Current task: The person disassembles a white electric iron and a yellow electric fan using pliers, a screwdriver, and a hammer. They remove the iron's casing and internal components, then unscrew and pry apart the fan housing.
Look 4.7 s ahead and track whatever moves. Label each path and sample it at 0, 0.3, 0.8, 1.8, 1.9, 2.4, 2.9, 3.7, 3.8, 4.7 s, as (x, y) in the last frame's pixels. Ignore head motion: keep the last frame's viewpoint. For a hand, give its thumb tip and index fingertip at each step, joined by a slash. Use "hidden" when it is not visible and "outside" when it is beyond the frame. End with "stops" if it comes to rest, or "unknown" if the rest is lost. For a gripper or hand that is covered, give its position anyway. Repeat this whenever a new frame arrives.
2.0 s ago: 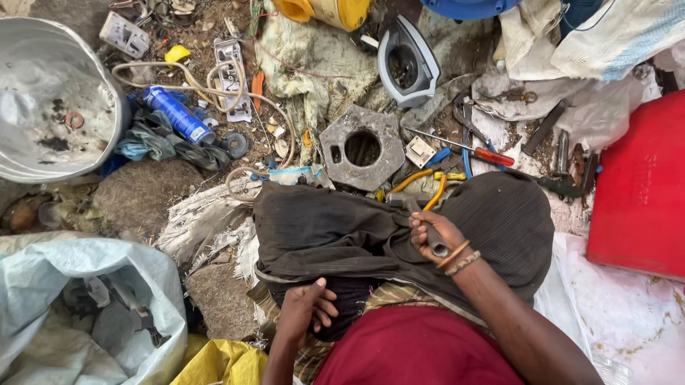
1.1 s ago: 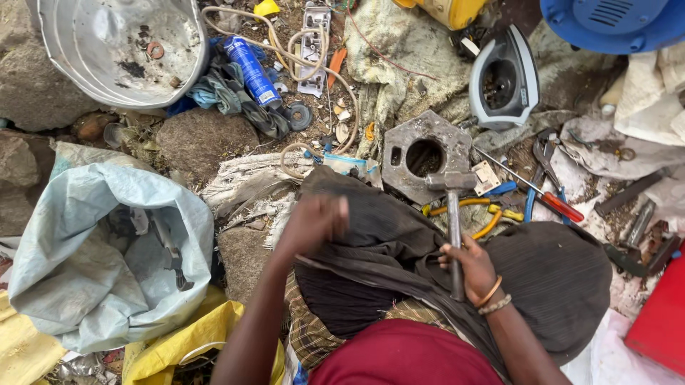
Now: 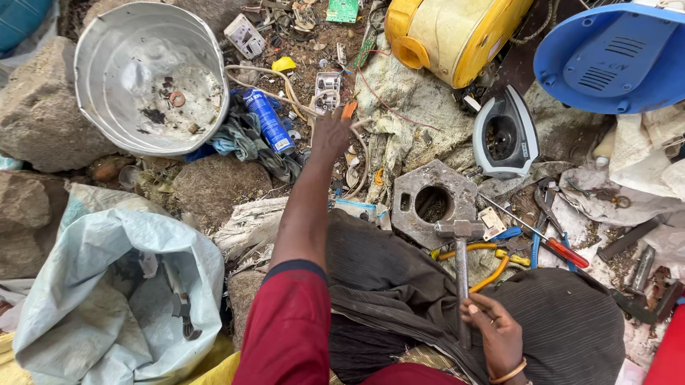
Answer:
metal hammer: (461, 267) (462, 269) (473, 293) stops
beige power cord: (300, 107) (292, 106) (396, 129) (631, 285) (646, 326) (515, 270) (506, 280) (412, 315) (340, 355) outside
yellow woven sack: (214, 369) (214, 369) (214, 369) (214, 369) (214, 369) (214, 369) (214, 369) outside outside outside
left hand: (345, 124)/(344, 121) (325, 118)/(326, 110) (395, 128)/(377, 117) (437, 214)/(413, 218) (508, 267)/(487, 256) (536, 224)/(528, 217) (506, 288)/(503, 247) outside outside (367, 339)/(367, 353)
right hand: (474, 308)/(471, 297) (478, 307)/(476, 297) (497, 256)/(538, 222) outside outside (545, 261)/(527, 275) (495, 338)/(533, 235) (422, 329)/(427, 283) outside/(315, 381) (483, 270)/(486, 258)

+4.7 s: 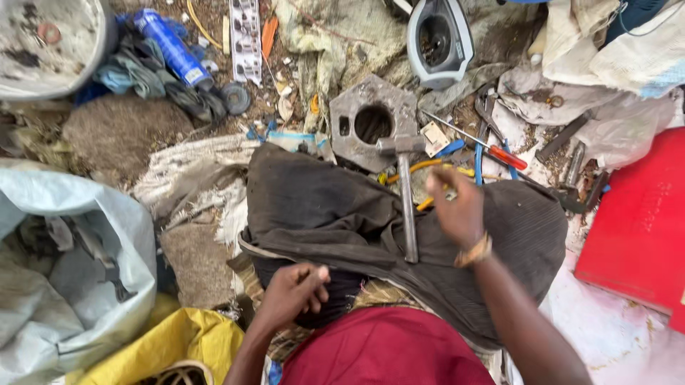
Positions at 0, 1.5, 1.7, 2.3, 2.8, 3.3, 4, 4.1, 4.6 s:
metal hammer: (407, 190) (415, 185) (427, 176) (501, 79) (475, 97) (465, 105) (469, 106) (526, 87) (422, 218)
white and dark iron body with handle: (439, 38) (362, 99) (363, 92) (383, 106) (378, 105) (376, 112) stops
iron soleplate with pale rim: hidden (381, 93) (377, 86) (398, 101) (394, 99) (393, 107) (415, 117) (415, 117) (411, 132)
left hand: (322, 271)/(325, 285) (339, 97)/(322, 101) (333, 83)/(335, 88) (354, 78)/(346, 81) (353, 79)/(342, 82) (353, 85)/(345, 86) (351, 81)/(340, 82) (360, 86)/(338, 86) (355, 110)/(346, 84)
right hand: (429, 185)/(432, 174) (410, 190)/(403, 189) (417, 187)/(419, 187) (478, 128)/(482, 136) (456, 148)/(463, 148) (445, 145)/(456, 149) (449, 151)/(464, 155) (473, 139)/(492, 144) (411, 223)/(417, 220)

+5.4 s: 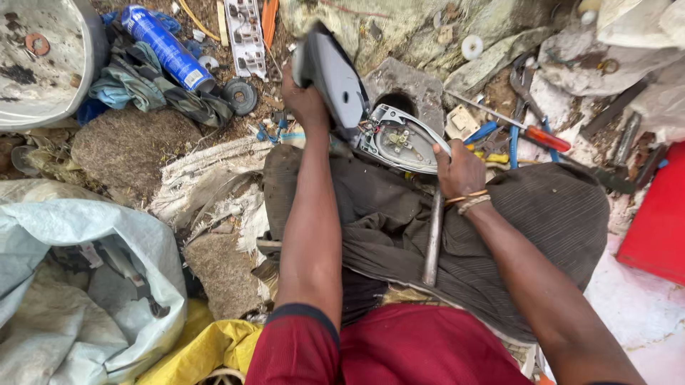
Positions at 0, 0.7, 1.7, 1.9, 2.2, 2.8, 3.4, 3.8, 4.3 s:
white and dark iron body with handle: (332, 83) (331, 82) (355, 87) (357, 90) (360, 88) (361, 98) (357, 91) (363, 92) (370, 64)
iron soleplate with pale rim: (405, 141) (409, 139) (416, 135) (410, 131) (411, 132) (414, 134) (407, 133) (413, 130) (421, 122)
blue-handled metal snips: (522, 107) (522, 107) (629, 116) (537, 162) (411, 173) (406, 167) (412, 182) (395, 170) (395, 180)
left hand: (317, 73)/(310, 59) (314, 61)/(319, 67) (336, 47)/(342, 58) (338, 45)/(346, 48) (357, 52)/(356, 57) (364, 62)/(360, 65) (343, 47)/(343, 60) (357, 54)/(353, 69) (351, 59)/(345, 44)
right hand: (433, 144)/(448, 154) (470, 159)/(489, 151) (612, 128)/(626, 107) (502, 192)/(499, 154) (415, 202)/(387, 173) (409, 182)/(380, 168) (421, 203)/(384, 187) (396, 186)/(372, 174) (383, 196)/(376, 176)

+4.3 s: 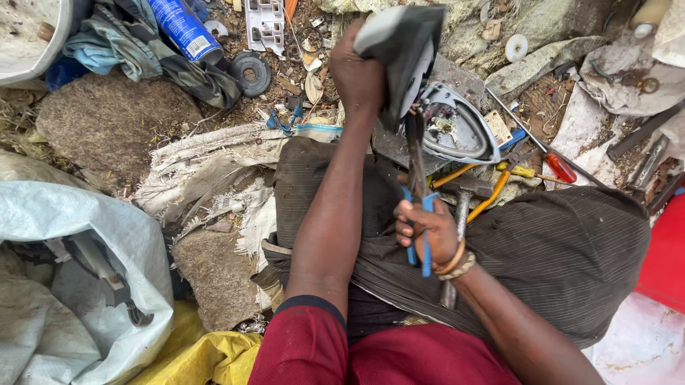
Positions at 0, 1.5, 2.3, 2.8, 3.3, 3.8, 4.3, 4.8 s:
white and dark iron body with handle: (405, 53) (513, 227) hidden hidden hidden hidden hidden hidden
iron soleplate with pale rim: (452, 125) (436, 119) (399, 112) (428, 138) (458, 146) (455, 144) (459, 146) (479, 164)
blue-handled metal snips: (418, 187) (433, 216) stops
left hand: (383, 45)/(379, 27) (441, 188)/(454, 155) (383, 120)/(380, 91) (415, 118)/(414, 88) (447, 119)/(443, 79) (437, 108)/(426, 76) (397, 97)/(447, 77) (416, 88)/(456, 107)
right hand: (405, 204)/(396, 179) (483, 254)/(559, 201) outside (500, 189)/(536, 161) (483, 164)/(480, 153) (486, 166)/(485, 150) (484, 192)/(493, 174) (506, 207)/(523, 174)

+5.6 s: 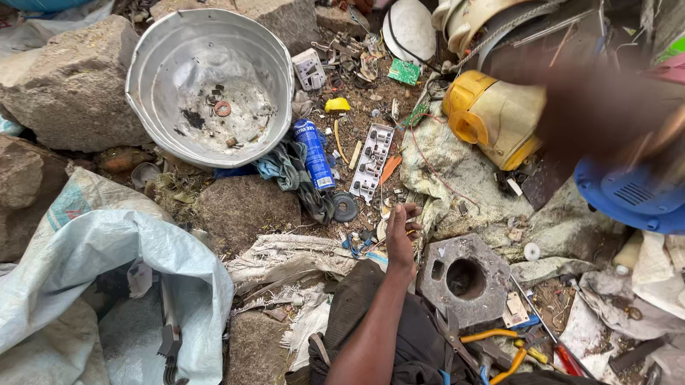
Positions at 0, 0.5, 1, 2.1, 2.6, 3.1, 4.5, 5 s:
blue-handled metal snips: (458, 358) (458, 358) (454, 379) (570, 331) (575, 314) (577, 312) hidden (566, 319)
small green circuit board: (414, 115) hidden hidden hidden hidden hidden (465, 285) (455, 291)
left hand: (397, 207)/(414, 206) (416, 209)/(419, 205) (399, 221)/(409, 230) (385, 226)/(378, 226) (375, 183)/(362, 176) (396, 134)/(385, 117) (457, 279)/(448, 278) (453, 284)/(440, 279)
right hand: (505, 143)/(499, 110) outside/(477, 380) outside/(460, 358) (549, 324)/(552, 320) (550, 324)/(549, 322) (550, 328)/(549, 326) (530, 311)/(541, 288) (549, 313)/(558, 317)

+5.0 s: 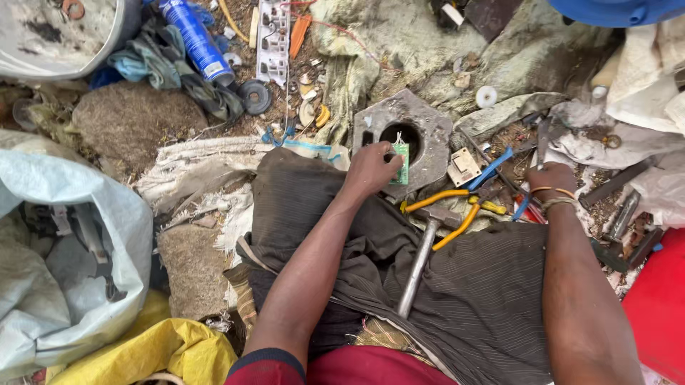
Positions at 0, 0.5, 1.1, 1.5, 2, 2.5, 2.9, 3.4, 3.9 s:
blue-handled metal snips: (537, 166) (549, 186) (522, 200) (454, 192) (452, 192) (443, 192) (455, 184) (453, 189) (461, 191)
small green circuit board: (399, 163) (408, 176) (404, 170) (404, 166) (403, 164) (403, 164) (403, 164) (403, 164) (387, 178)
left hand: (402, 156)/(391, 155) (404, 160)/(404, 168) (405, 157)/(402, 153) (407, 158)/(399, 158) (408, 162)/(404, 155) (392, 144)/(392, 147) (320, 185)/(320, 185) (163, 342)/(153, 321) (400, 145)/(381, 136)
right hand: (523, 165)/(535, 168) (500, 208)/(521, 168) (485, 254)/(488, 177) (486, 219)/(471, 174) (468, 211)/(461, 174) (464, 216)/(455, 182) (476, 212)/(462, 169) (465, 211)/(456, 172) (484, 208)/(478, 172)

